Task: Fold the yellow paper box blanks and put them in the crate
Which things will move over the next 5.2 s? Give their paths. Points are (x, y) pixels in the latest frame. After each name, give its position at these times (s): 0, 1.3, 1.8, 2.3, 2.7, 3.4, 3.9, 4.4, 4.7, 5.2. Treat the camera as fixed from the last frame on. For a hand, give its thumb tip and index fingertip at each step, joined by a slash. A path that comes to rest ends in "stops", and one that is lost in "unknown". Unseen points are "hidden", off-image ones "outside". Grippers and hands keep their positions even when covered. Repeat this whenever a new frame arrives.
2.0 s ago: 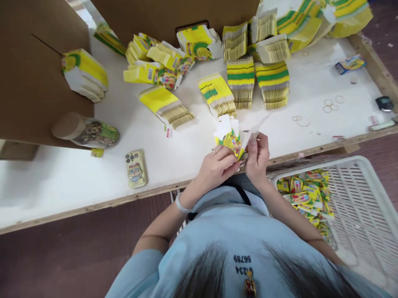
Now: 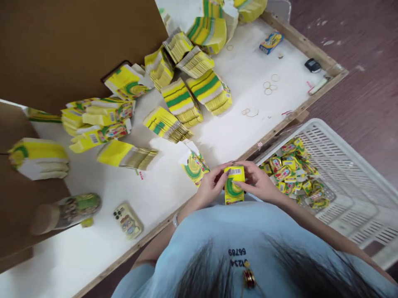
yellow paper box blank: (193, 164) (192, 154) (189, 153) (188, 151) (193, 173) (203, 182) (203, 184) hidden hidden hidden
yellow paper box blank: hidden hidden hidden hidden hidden (186, 159) (186, 159) (195, 156) (182, 157) (194, 157)
left hand: (229, 174)/(233, 166) (168, 144)/(177, 151) unknown
right hand: (236, 182)/(233, 166) (185, 157)/(188, 144) (178, 154)/(189, 143) (182, 142)/(182, 141) (188, 163)/(192, 151) (196, 180)/(193, 165) (195, 172)/(192, 171) (225, 149)/(228, 134) (181, 160)/(179, 146) (191, 158)/(186, 147)

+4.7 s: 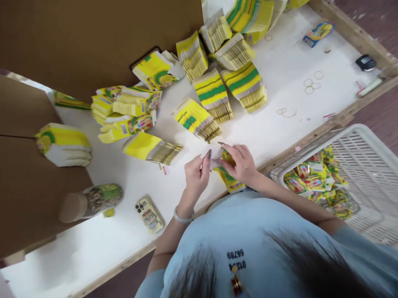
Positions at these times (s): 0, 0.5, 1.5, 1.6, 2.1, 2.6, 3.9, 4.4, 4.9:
yellow paper box blank: (224, 157) (240, 158) (237, 187) (237, 187) (238, 187) hidden hidden hidden hidden
yellow paper box blank: hidden hidden (224, 159) (224, 159) (224, 159) (229, 164) (228, 158) (231, 176) (235, 185)
left hand: (206, 156)/(209, 168) (238, 181)/(231, 150) (223, 178)/(224, 160) (222, 176)/(233, 167) (225, 175)/(236, 165) (225, 138)/(221, 141) (232, 179)/(231, 147) (224, 169)/(229, 167) (228, 179)/(231, 171)
right hand: (218, 161)/(217, 143) (235, 160)/(225, 146) (240, 177)/(231, 169) (240, 192)/(231, 176) (238, 183)/(228, 169) (297, 151)/(298, 138) (231, 156)/(225, 139) (234, 159)/(238, 151) (240, 166)/(235, 168)

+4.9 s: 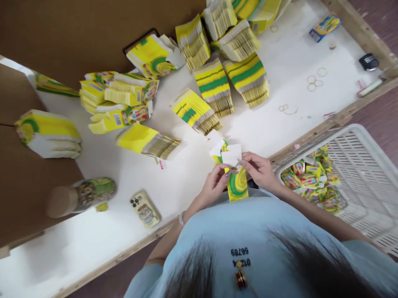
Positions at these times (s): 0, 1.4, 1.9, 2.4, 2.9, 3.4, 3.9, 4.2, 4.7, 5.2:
yellow paper box blank: (218, 147) (230, 150) (246, 152) (234, 171) (237, 186) (237, 183) (326, 177) hidden hidden hidden
yellow paper box blank: hidden hidden hidden hidden (222, 153) (222, 153) (226, 161) (222, 153) (241, 152) (233, 170)
left hand: (229, 175)/(231, 167) (211, 130)/(209, 139) (247, 178)/(239, 139) (224, 171)/(213, 148) (224, 174)/(229, 156) (226, 174)/(231, 158) (220, 136)/(216, 137) (213, 131)/(212, 134) (241, 178)/(235, 140) (225, 168)/(212, 145)
right hand: (241, 163)/(236, 164) (256, 149)/(261, 128) (248, 151)/(236, 137) (238, 158)/(242, 148) (239, 184)/(232, 170) (241, 183)/(229, 169) (317, 152)/(320, 151) (237, 151)/(239, 132) (243, 150)/(235, 136) (235, 157)/(242, 145)

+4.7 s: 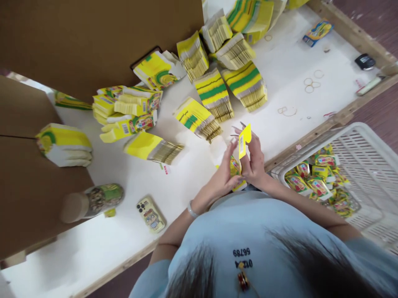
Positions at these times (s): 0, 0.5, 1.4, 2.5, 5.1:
yellow paper box blank: (240, 154) (234, 171) (237, 187) (239, 187) hidden
yellow paper box blank: hidden hidden hidden (224, 156) (233, 185)
left hand: (241, 180)/(233, 143) (226, 170)/(213, 149) (233, 180)/(233, 174) (229, 178)/(236, 163) (221, 179)/(217, 161)
right hand: (241, 152)/(234, 139) (235, 159)/(241, 147) (236, 171)/(229, 162) (241, 182)/(229, 172) (238, 190)/(230, 172)

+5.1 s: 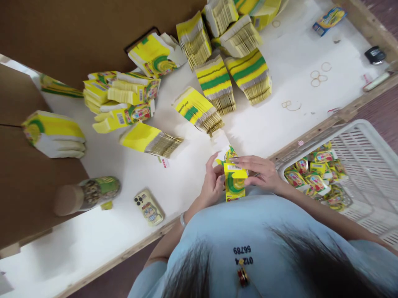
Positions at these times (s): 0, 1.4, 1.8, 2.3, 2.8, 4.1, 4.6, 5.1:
yellow paper box blank: (225, 151) (229, 161) (229, 150) (240, 153) (231, 169) (243, 179) (354, 183) (354, 183)
yellow paper box blank: hidden hidden hidden hidden hidden (224, 150) (235, 150) (233, 155)
left hand: (223, 174)/(219, 155) (224, 137)/(216, 135) (212, 137)/(218, 138) (244, 180)/(239, 148) (226, 172)/(215, 150) (229, 163)/(235, 149) (222, 135)/(223, 136) (220, 154)/(224, 164)

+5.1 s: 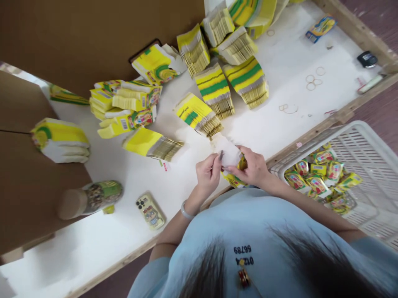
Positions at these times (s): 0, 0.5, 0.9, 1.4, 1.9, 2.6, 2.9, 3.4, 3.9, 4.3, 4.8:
yellow paper box blank: (233, 157) (240, 162) (233, 166) (235, 183) (236, 183) (238, 185) (325, 177) hidden hidden hidden hidden
yellow paper box blank: hidden hidden hidden hidden (225, 152) (225, 152) (231, 162) (228, 156) (242, 158) (232, 166) (236, 184)
left hand: (220, 156)/(224, 166) (246, 183)/(239, 145) (234, 168)/(235, 156) (227, 178)/(227, 167) (224, 174)/(231, 162) (226, 169)/(234, 158) (227, 143)/(219, 138) (211, 149)/(220, 152) (242, 183)/(239, 153) (227, 172)/(227, 155) (225, 178)/(229, 168)
right hand: (228, 166)/(229, 147) (247, 155)/(241, 142) (240, 153)/(237, 141) (235, 170)/(231, 166) (237, 184)/(230, 169) (242, 175)/(232, 169) (305, 153)/(308, 154) (224, 158)/(223, 141) unknown

